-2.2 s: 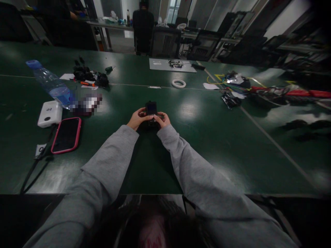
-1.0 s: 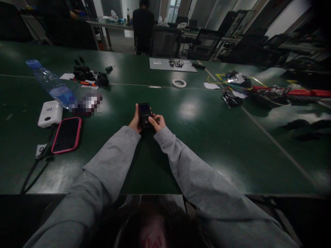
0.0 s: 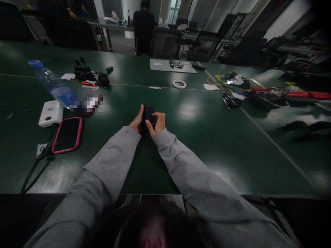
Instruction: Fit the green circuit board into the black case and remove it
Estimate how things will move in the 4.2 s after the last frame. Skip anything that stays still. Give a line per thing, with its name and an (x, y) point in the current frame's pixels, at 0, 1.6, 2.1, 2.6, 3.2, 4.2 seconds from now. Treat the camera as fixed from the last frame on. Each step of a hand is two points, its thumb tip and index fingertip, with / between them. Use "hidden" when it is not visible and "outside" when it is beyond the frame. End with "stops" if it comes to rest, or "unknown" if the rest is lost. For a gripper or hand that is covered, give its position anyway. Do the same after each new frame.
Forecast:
black case: (149, 117) (148, 118) (148, 118) (147, 118) (157, 109) (153, 114)
green circuit board with small screen: (150, 116) (150, 117) (150, 116) (149, 116) (141, 114) (143, 115)
left hand: (141, 104)/(154, 114) (140, 104)/(151, 111) (139, 104)/(151, 111) (136, 105)/(151, 110) (129, 107)/(146, 106) (133, 105)/(146, 109)

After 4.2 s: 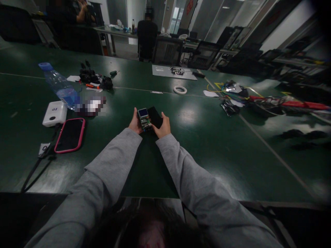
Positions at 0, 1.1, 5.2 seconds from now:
black case: (155, 118) (161, 116) (140, 119)
right hand: (151, 124)/(161, 112) (163, 123)/(166, 114) (205, 125)/(220, 119)

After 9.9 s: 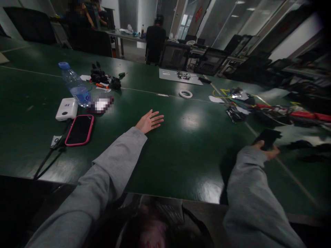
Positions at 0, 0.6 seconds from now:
black case: (267, 139) (153, 118)
left hand: (152, 109)/(159, 112) (151, 116)/(151, 115)
right hand: (264, 143)/(268, 141) (158, 121)/(154, 122)

